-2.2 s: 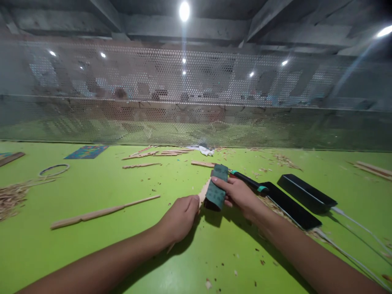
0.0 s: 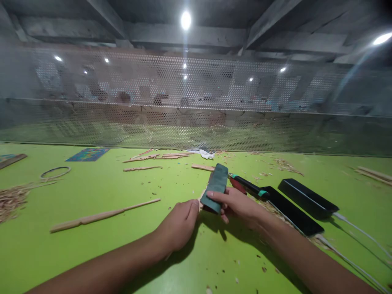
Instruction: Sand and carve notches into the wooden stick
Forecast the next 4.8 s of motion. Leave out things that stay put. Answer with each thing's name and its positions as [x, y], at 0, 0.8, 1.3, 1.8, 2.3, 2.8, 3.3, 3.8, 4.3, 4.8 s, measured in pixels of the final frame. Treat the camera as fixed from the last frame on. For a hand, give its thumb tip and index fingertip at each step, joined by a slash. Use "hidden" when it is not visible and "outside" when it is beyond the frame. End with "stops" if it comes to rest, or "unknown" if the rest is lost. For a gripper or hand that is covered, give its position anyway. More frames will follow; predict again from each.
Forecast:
notched wooden stick: [201, 201] [204, 197] [203, 197] [202, 195] [196, 189] [201, 188] [203, 195] [203, 197] [203, 199] [203, 201]
folded green sandpaper: [216, 188] [228, 175] [225, 177] [226, 176] [231, 174] [229, 173] [228, 176] [228, 180] [225, 183] [223, 185]
left hand: [200, 200]/[201, 219] [200, 200]/[196, 219] [199, 199]/[196, 218] [198, 198]/[195, 218] [192, 191]/[192, 213] [196, 194]/[192, 214] [199, 199]/[195, 215] [200, 201]/[196, 216] stops
right hand: [205, 193]/[212, 203] [216, 174]/[215, 183] [207, 186]/[212, 191] [211, 179]/[213, 192] [235, 175]/[226, 192] [227, 185]/[229, 196] [215, 187]/[214, 192] [207, 187]/[211, 192] stops

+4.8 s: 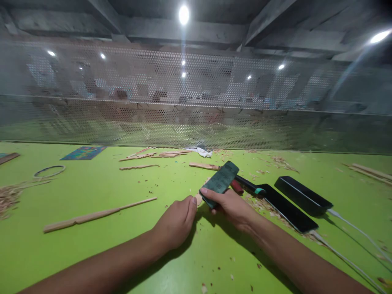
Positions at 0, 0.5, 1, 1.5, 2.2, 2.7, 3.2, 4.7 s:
folded green sandpaper: [219, 183] [216, 185] [216, 183] [218, 181] [231, 174] [226, 176] [234, 172] [214, 181]
right hand: [201, 187]/[206, 191] [198, 190]/[204, 195] [197, 189]/[204, 195] [200, 186]/[206, 190] [210, 175]/[215, 179] [203, 182]/[208, 187] [213, 171]/[216, 175] [200, 195]/[201, 196]

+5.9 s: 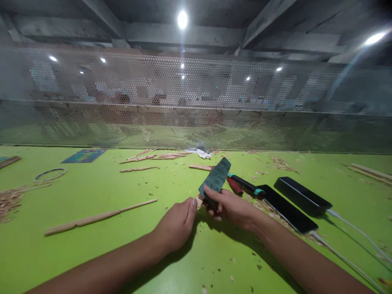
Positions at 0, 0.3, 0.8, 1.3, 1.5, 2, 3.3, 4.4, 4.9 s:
folded green sandpaper: [215, 180] [212, 181] [211, 183] [212, 181] [213, 181] [213, 182] [219, 177] [228, 171] [221, 175]
right hand: [203, 188]/[204, 205] [201, 188]/[204, 203] [198, 198]/[207, 206] [196, 199]/[206, 207] [196, 197]/[207, 208] [198, 193]/[205, 208] [200, 191]/[211, 201] [204, 184]/[214, 196] [201, 193]/[213, 201]

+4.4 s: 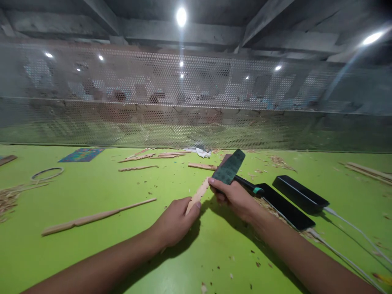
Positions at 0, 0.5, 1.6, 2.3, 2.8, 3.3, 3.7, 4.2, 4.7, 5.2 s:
folded green sandpaper: [228, 170] [221, 175] [217, 180] [216, 183] [230, 170] [220, 176] [216, 180] [224, 171] [224, 173] [215, 181]
right hand: [204, 183]/[213, 195] [201, 192]/[213, 200] [199, 190]/[201, 196] [200, 188]/[206, 196] [210, 173]/[214, 179] [206, 180]/[210, 191] [201, 186]/[206, 196] [204, 181]/[209, 191] [203, 182]/[210, 193] [201, 186]/[207, 196]

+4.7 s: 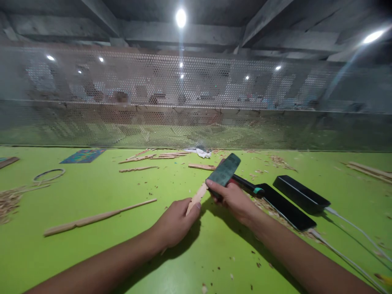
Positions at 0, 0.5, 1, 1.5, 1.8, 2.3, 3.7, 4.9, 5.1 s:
folded green sandpaper: [224, 173] [215, 181] [224, 171] [227, 175] [217, 178] [215, 177] [227, 173] [214, 181] [225, 171]
right hand: [204, 182]/[210, 193] [201, 186]/[208, 196] [203, 183]/[209, 193] [205, 181]/[211, 191] [201, 188]/[208, 200] [200, 189]/[206, 196] [209, 177]/[212, 184] [199, 189]/[205, 197] [205, 182]/[208, 188]

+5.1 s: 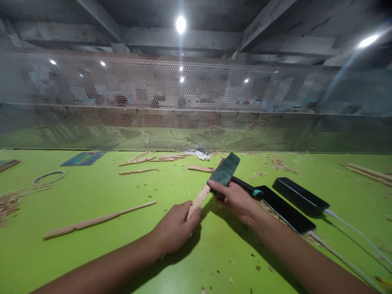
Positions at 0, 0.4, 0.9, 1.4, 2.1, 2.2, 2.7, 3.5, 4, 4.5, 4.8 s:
notched wooden stick: [198, 201] [203, 194] [200, 199] [204, 193] [206, 192] [206, 192] [207, 194] [205, 196] [199, 202] [208, 196] [200, 197]
folded green sandpaper: [224, 173] [231, 169] [216, 180] [230, 170] [238, 166] [236, 168] [237, 166] [225, 174] [212, 183] [239, 167] [218, 180]
right hand: [204, 185]/[207, 190] [212, 175]/[216, 182] [202, 188]/[206, 196] [212, 176]/[214, 181] [218, 169]/[220, 173] [215, 171]/[219, 176] [216, 171]/[220, 175] [207, 180]/[212, 186] [198, 191]/[202, 198] [219, 167]/[221, 172] [203, 185]/[206, 193]

